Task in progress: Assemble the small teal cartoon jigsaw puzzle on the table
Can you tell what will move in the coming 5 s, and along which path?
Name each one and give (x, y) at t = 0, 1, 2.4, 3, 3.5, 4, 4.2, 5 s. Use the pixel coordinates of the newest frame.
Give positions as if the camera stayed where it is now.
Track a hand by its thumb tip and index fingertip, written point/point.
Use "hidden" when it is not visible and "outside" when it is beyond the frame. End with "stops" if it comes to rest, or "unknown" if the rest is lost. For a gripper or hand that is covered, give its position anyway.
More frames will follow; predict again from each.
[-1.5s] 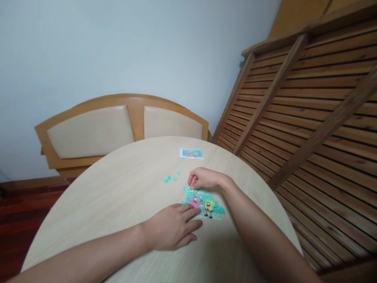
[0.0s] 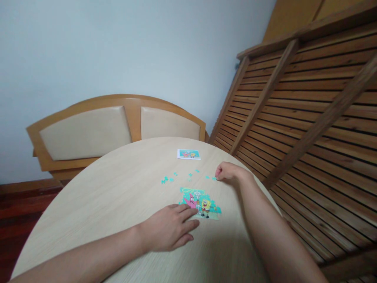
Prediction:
partly assembled cartoon jigsaw puzzle: (200, 204) (193, 197) (189, 197) stops
teal puzzle piece: (207, 178) hidden (207, 177) (199, 177) (193, 181) (201, 185) (206, 194) (207, 200)
left hand: (193, 240)/(199, 225) (191, 231)/(193, 219) (191, 229)/(192, 215) stops
right hand: (220, 180)/(217, 179) (211, 184)/(207, 181) (210, 180)/(206, 177) (204, 180)/(197, 179) (193, 183)/(191, 180) (203, 187)/(201, 187) (206, 195)/(206, 193) (209, 205)/(210, 204)

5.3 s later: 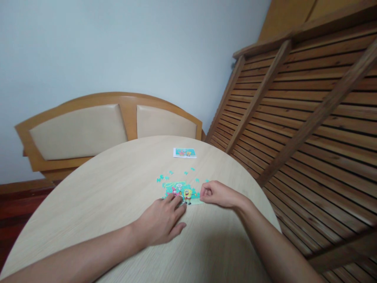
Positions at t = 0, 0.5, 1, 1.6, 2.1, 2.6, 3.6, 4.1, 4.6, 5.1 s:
teal puzzle piece: (186, 173) (186, 173) (189, 178) (197, 186) (199, 189) (200, 188) (196, 191) (198, 192) hidden hidden
teal puzzle piece: (193, 169) (193, 169) (193, 169) (193, 169) (193, 169) (193, 169) (193, 169) (193, 169) (193, 169) (192, 177)
right hand: (201, 201)/(202, 200) (201, 181)/(200, 179) (191, 182)/(187, 180) (200, 190)/(195, 186) (201, 193)/(199, 189) (200, 191)/(199, 189) (198, 195)/(194, 193) (198, 193)/(199, 195) (196, 179)/(192, 172) (199, 183)/(191, 178)

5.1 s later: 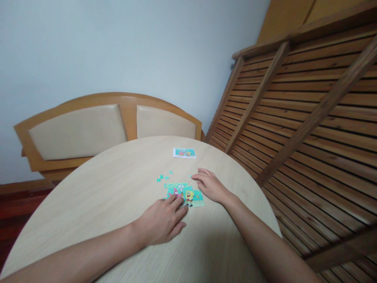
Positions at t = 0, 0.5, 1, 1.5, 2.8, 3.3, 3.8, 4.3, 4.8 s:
teal puzzle piece: (191, 177) (202, 184) (205, 184) (206, 183) (198, 184) (198, 186) (198, 186) (197, 186) hidden
left hand: (184, 225)/(185, 214) (184, 225)/(185, 214) (185, 225)/(185, 214) (185, 224)/(185, 214) (184, 225)/(186, 214) (184, 225)/(185, 214) (184, 225)/(186, 213) (185, 222)/(186, 213) (160, 180)/(162, 177)
right hand: (199, 183)/(191, 178) (207, 184)/(200, 182) (205, 186)/(205, 185) (204, 185)/(205, 183) (196, 186)/(196, 184) stops

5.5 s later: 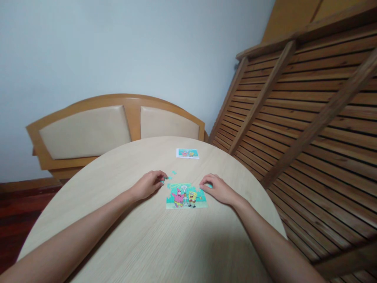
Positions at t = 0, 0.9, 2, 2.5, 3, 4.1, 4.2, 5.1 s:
left hand: (162, 184)/(167, 179) (163, 184)/(169, 184) (185, 226)/(196, 212) stops
right hand: (201, 186)/(201, 187) (213, 184)/(212, 182) (199, 190)/(200, 191) (200, 192)/(200, 192) (209, 184)/(209, 184) (208, 189)/(206, 187) stops

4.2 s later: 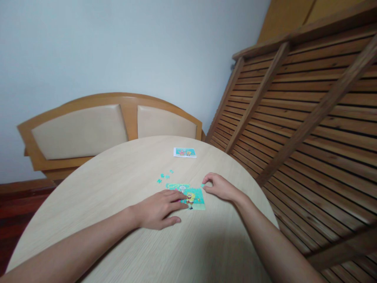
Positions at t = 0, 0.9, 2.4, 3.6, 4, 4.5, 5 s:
teal puzzle piece: (168, 177) (168, 177) (168, 177) (186, 175) (191, 183) stops
left hand: (181, 224)/(191, 209) (181, 223)/(191, 209) (181, 223)/(190, 208) (188, 232)/(191, 210) unknown
right hand: (205, 188)/(203, 185) (204, 188)/(201, 185) (177, 173)/(175, 174) (189, 177)/(186, 177) (193, 184)/(192, 184) (195, 186)/(195, 185) (190, 184)/(189, 183)

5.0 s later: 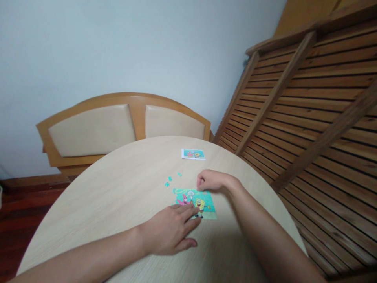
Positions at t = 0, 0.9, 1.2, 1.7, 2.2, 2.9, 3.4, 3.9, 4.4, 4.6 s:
teal puzzle piece: (180, 175) (199, 181) (203, 185) (205, 188) (203, 190) (204, 191) (205, 192) hidden hidden hidden
left hand: (197, 247)/(202, 222) (197, 248)/(202, 222) (197, 248)/(201, 221) (197, 247)/(202, 222) (197, 247)/(202, 222) (197, 248)/(202, 223) (198, 238)/(204, 218) (167, 185)/(171, 185) (169, 187)/(172, 185) (173, 187)/(174, 183)
right hand: (200, 190)/(199, 189) (202, 182)/(198, 181) (208, 187)/(203, 185) (209, 189)/(203, 186) (207, 195)/(202, 191) (207, 194)/(203, 191) (206, 199)/(204, 191) (210, 191)/(209, 189) (209, 191)/(209, 189) (204, 192)/(204, 189)

